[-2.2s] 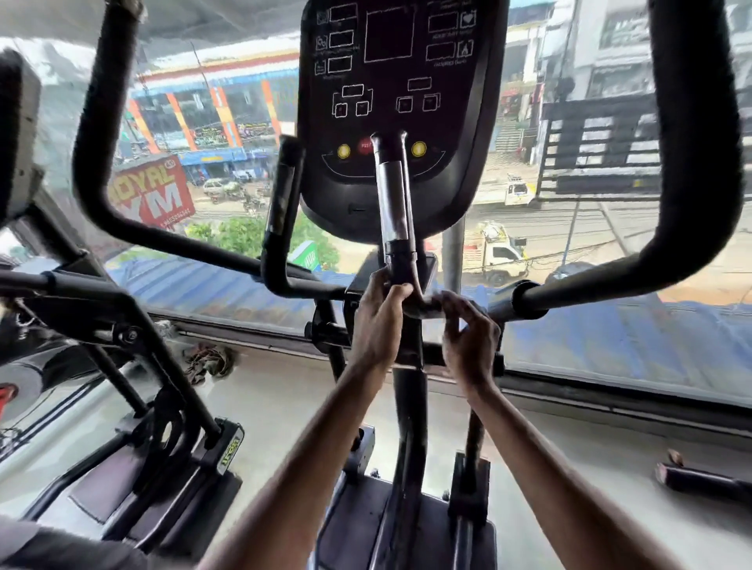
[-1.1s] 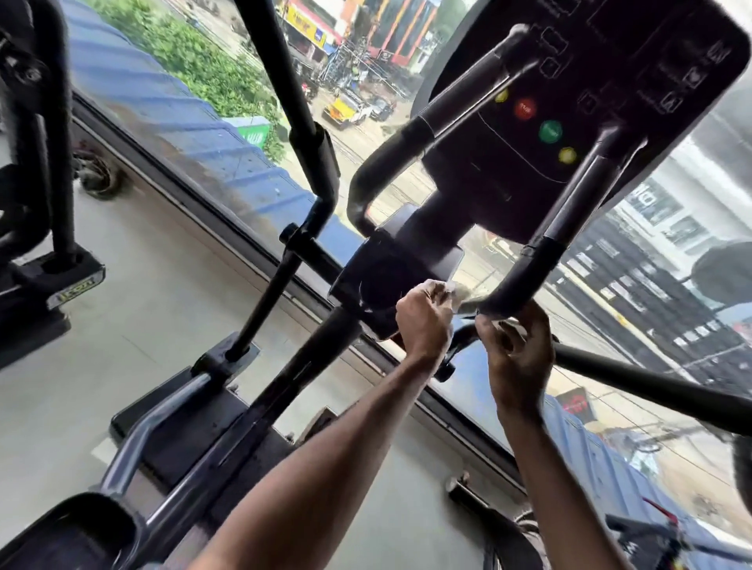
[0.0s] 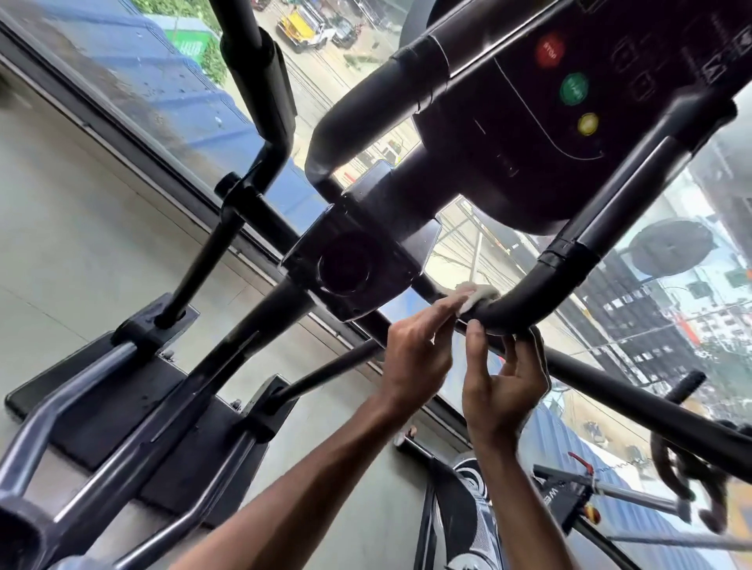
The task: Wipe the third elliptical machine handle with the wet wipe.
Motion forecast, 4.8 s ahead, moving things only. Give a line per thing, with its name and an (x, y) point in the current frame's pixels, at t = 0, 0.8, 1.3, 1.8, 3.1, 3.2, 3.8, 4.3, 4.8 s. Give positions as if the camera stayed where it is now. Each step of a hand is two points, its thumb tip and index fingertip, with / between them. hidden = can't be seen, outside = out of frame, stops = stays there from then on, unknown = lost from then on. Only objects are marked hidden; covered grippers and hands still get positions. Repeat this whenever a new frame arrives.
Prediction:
white wet wipe: (476, 296) (431, 287) (457, 299) (442, 288) (571, 231) (592, 210) (674, 119) (679, 108) (515, 277)
left hand: (448, 311)/(460, 291) (424, 301)/(429, 290) (431, 315)/(443, 296) (426, 301)/(446, 287) (563, 234)/(575, 206) (570, 228)/(583, 198) (641, 152)/(668, 117) (644, 148)/(657, 120) (486, 330)/(506, 298)
right hand: (479, 325)/(488, 313) (493, 329)/(490, 318) (489, 329)/(486, 318) (491, 327)/(484, 318) (520, 339)/(495, 347) (524, 337)/(495, 343) (561, 324)/(495, 333) (568, 325)/(506, 348) (561, 329)/(514, 351)

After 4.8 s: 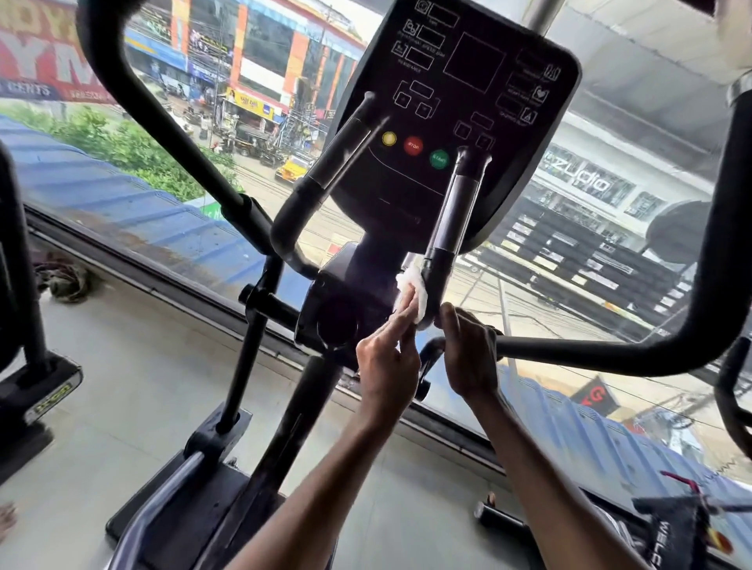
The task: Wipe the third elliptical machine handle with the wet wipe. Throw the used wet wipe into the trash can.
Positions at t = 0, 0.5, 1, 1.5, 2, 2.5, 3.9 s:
white wet wipe: (412, 282) (404, 320) (400, 323) (399, 328) (375, 392) outside hidden
left hand: (409, 323)/(411, 297) (400, 331)/(406, 322) (400, 327)/(411, 319) (395, 345)/(405, 330) (361, 391)/(374, 389) outside unknown
right hand: (453, 305)/(432, 332) (454, 309)/(431, 330) (457, 310)/(433, 324) (443, 330)/(431, 323) (383, 395)/(378, 386) outside unknown

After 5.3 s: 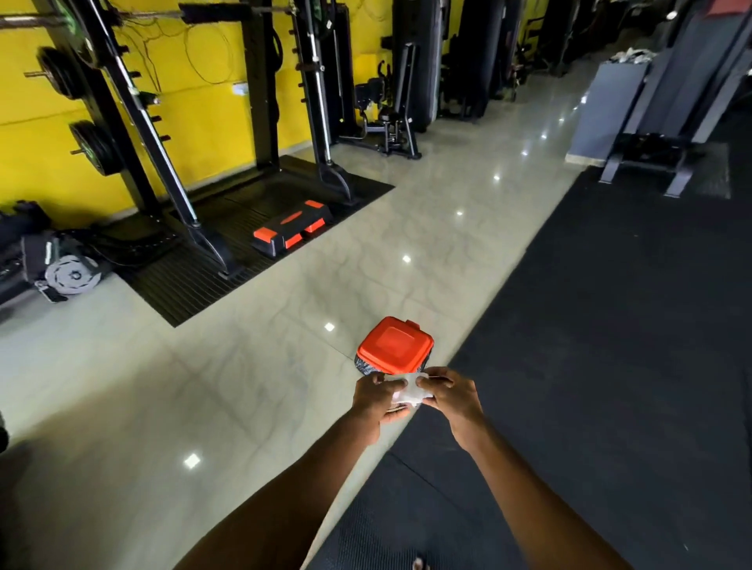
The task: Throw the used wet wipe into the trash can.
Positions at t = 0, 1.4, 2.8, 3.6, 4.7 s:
white wet wipe: (410, 389) (367, 310) (376, 365) (383, 334) hidden
red trash can lid: (395, 344) (395, 344) (393, 337) (400, 311) (394, 331)
left hand: (407, 379)/(399, 374) (367, 314)/(364, 312) (375, 367)/(374, 369) (384, 337)/(382, 337) (368, 353)/(371, 355)
right hand: (417, 380)/(421, 372) (378, 304)/(374, 303) (377, 359)/(377, 361) (394, 315)/(388, 308) (386, 351)/(380, 343)

